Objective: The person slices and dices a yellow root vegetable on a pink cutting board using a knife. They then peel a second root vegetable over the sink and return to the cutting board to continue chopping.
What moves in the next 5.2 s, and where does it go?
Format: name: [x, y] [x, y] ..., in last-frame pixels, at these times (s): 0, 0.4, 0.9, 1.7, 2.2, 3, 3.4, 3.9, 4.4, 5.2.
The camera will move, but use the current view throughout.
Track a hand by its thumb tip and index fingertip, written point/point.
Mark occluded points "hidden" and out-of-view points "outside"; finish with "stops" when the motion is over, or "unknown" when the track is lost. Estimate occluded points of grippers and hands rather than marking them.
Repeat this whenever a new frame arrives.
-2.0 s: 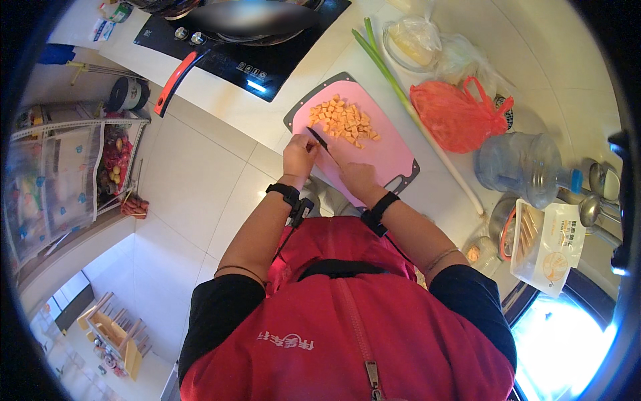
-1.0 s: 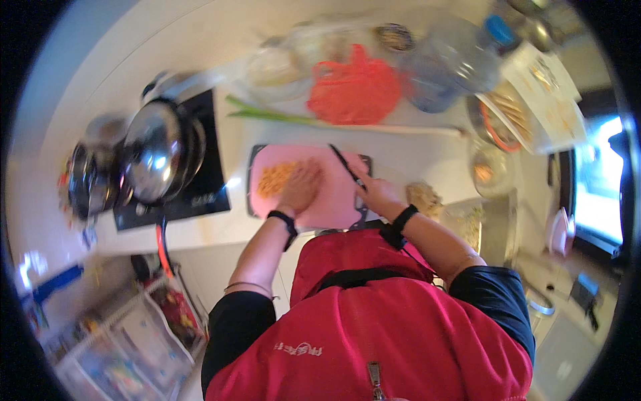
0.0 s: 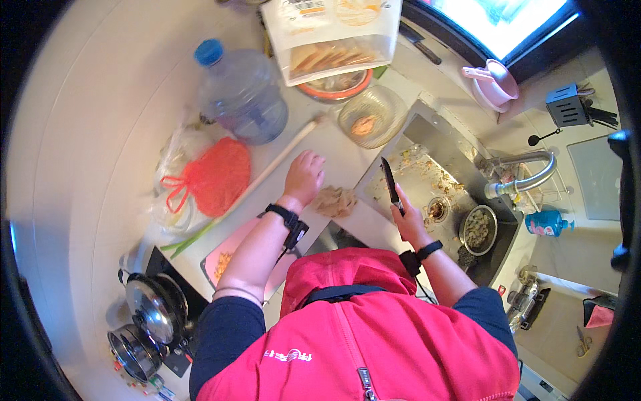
black textured knife: [392, 185] [432, 197] [410, 175] [258, 257] [250, 263] [280, 254] [324, 264] [383, 236] [415, 203] [395, 234]
partly peeled sweet potato: [363, 125] [366, 125] [352, 143] [256, 308] [248, 312] [251, 281] [312, 244] [378, 219] [388, 217] [393, 213]
left hand: [321, 174]/[322, 161] [365, 138]/[359, 124] [335, 137]/[356, 137] [250, 309]/[253, 297] [245, 320]/[245, 301] [238, 280]/[254, 267] [292, 241]/[315, 234] [359, 212]/[387, 211] [372, 205]/[398, 206] [375, 204]/[403, 206]
right hand: [392, 208]/[398, 185] [428, 220]/[436, 202] [410, 200]/[417, 179] [278, 255]/[260, 249] [263, 254]/[252, 254] [302, 264]/[295, 248] [349, 273]/[351, 259] [406, 247]/[410, 234] [430, 222]/[435, 212] [418, 242]/[422, 231]

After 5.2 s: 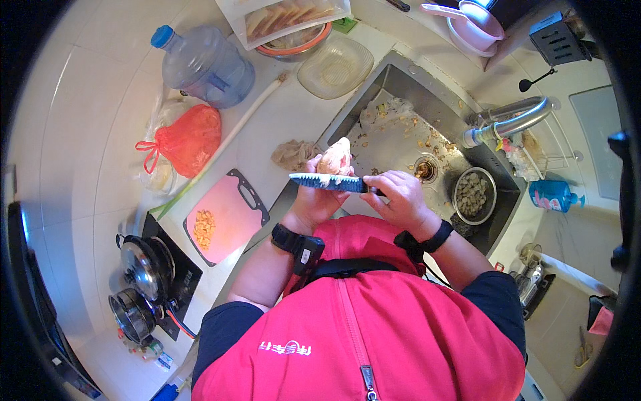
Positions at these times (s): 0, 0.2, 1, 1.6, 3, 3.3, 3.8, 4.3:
black textured knife: [335, 183] [334, 186] [388, 145] [343, 182] [350, 172] [382, 145] [376, 145] [388, 136]
partly peeled sweet potato: [335, 161] [335, 161] [331, 168] [338, 168] [340, 179] [346, 184] [338, 183] [320, 178]
left hand: [316, 152]/[348, 154] [316, 151]/[347, 151] [314, 155]/[345, 157] [320, 158]/[344, 167] [326, 169]/[346, 173] [326, 175]/[345, 165] [325, 177]/[336, 163] [332, 192]/[320, 164]
right hand: [365, 194]/[370, 181] [361, 198]/[366, 184] [398, 174]/[406, 164] [371, 195]/[377, 183] [373, 194]/[381, 181] [395, 168]/[400, 162] [390, 170]/[397, 164] [400, 159]/[409, 152]

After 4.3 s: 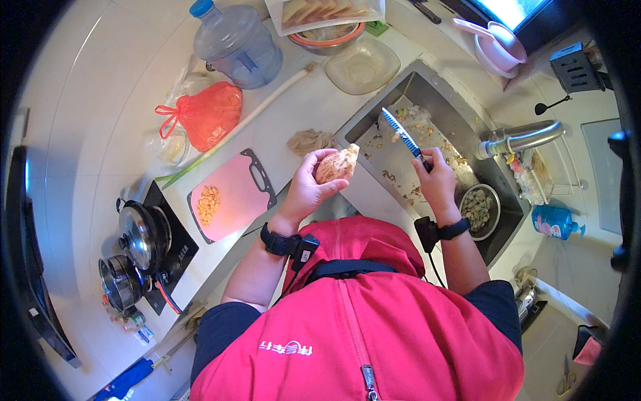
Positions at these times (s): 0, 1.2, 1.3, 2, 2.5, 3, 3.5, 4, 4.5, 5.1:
black textured knife: [406, 137] [410, 158] [407, 162] [430, 153] [404, 162] [448, 154] [398, 157] [397, 161] [407, 150] [396, 157]
partly peeled sweet potato: [337, 165] [399, 153] [398, 153] [398, 158] [392, 160] [387, 165] [382, 162] [385, 160] [386, 162] [380, 159]
left hand: [348, 180]/[338, 153] [400, 171]/[401, 140] [398, 172]/[399, 140] [403, 182]/[400, 141] [398, 182]/[395, 143] [391, 188]/[390, 149] [380, 178]/[379, 147] [381, 174]/[387, 142] [380, 178]/[382, 146] [382, 174]/[378, 141]
right hand: [415, 162]/[423, 156] [421, 188]/[431, 177] [420, 189]/[430, 179] [435, 184]/[442, 176] [418, 189]/[427, 179] [444, 177]/[448, 175] [411, 185]/[421, 177] [410, 188]/[419, 179] [426, 179]/[434, 174] [413, 184]/[421, 175]

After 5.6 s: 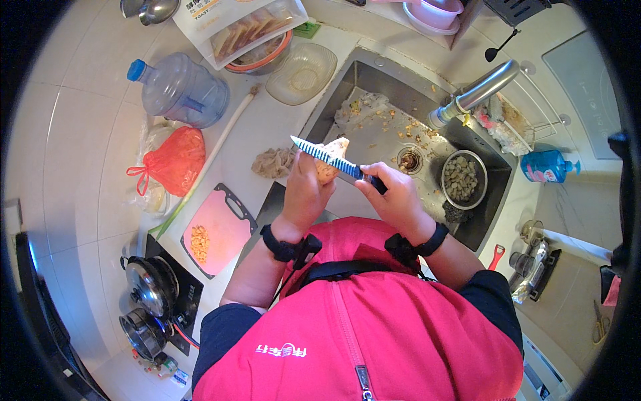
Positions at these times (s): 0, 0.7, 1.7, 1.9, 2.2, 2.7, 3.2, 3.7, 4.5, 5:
black textured knife: [335, 162] [353, 147] [367, 133] [359, 139] [339, 157] [382, 138] [375, 152] [393, 140] [247, 189] [205, 227]
partly peeled sweet potato: [329, 161] [330, 165] [331, 161] [333, 162] [328, 163] [319, 160] [352, 140] [325, 147] [216, 237] [200, 239]
left hand: [328, 175]/[316, 152] [329, 180]/[320, 153] [342, 177]/[324, 147] [341, 178]/[323, 150] [335, 174]/[319, 152] [328, 171]/[310, 145] [344, 139]/[353, 127] [307, 137]/[330, 141] [205, 242]/[214, 229] [190, 245]/[198, 230]
right hand: [360, 181]/[368, 171] [372, 170]/[380, 164] [382, 163]/[389, 156] [375, 168]/[383, 158] [361, 179]/[369, 168] [390, 159]/[396, 157] [388, 167]/[394, 158] [405, 163]/[411, 156] [269, 196]/[270, 186] [221, 233]/[220, 220]

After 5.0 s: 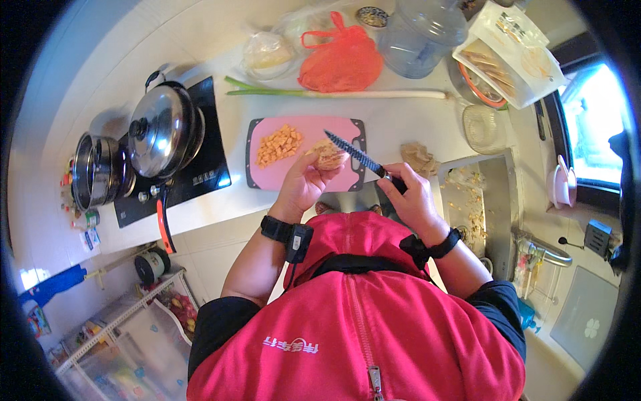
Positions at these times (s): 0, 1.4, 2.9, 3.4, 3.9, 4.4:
black textured knife: [362, 157] [492, 201] [482, 200] [490, 202] [477, 197] [490, 190]
partly peeled sweet potato: [327, 155] [475, 191] [472, 187] [475, 193] [465, 184] [468, 177]
left hand: [314, 150]/[329, 143] [475, 192]/[475, 180] [466, 205]/[479, 175] [467, 207]/[482, 185] [459, 194]/[474, 173] [471, 189]/[471, 164]
right hand: [381, 182]/[388, 170] [488, 226]/[493, 224] [484, 226]/[493, 220] [485, 225]/[487, 223] [482, 225]/[491, 218] [486, 215]/[489, 211]

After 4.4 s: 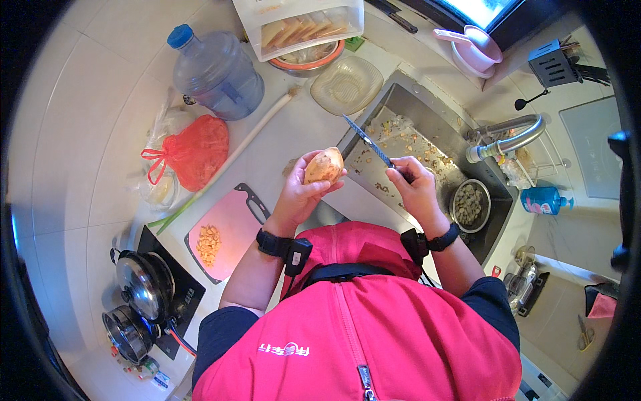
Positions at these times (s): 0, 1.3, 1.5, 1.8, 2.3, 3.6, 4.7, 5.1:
black textured knife: [374, 146] [392, 151] [374, 152] [340, 175] [350, 173] [397, 168] [378, 155] [280, 181]
partly peeled sweet potato: [324, 168] [329, 177] [328, 170] [330, 169] [333, 172] [361, 161] [291, 180] [239, 240]
left hand: [328, 180]/[324, 149] [338, 194]/[323, 160] [339, 189]/[321, 152] [342, 189]/[323, 151] [345, 190]/[327, 155] [365, 177]/[358, 147] [278, 174]/[296, 173] [227, 243]/[235, 231]
right hand: [389, 173]/[392, 165] [400, 174]/[407, 168] [392, 180]/[398, 170] [367, 196]/[373, 181] [373, 193]/[381, 181] [412, 190]/[420, 180] [392, 174]/[393, 173] [302, 191]/[305, 185]

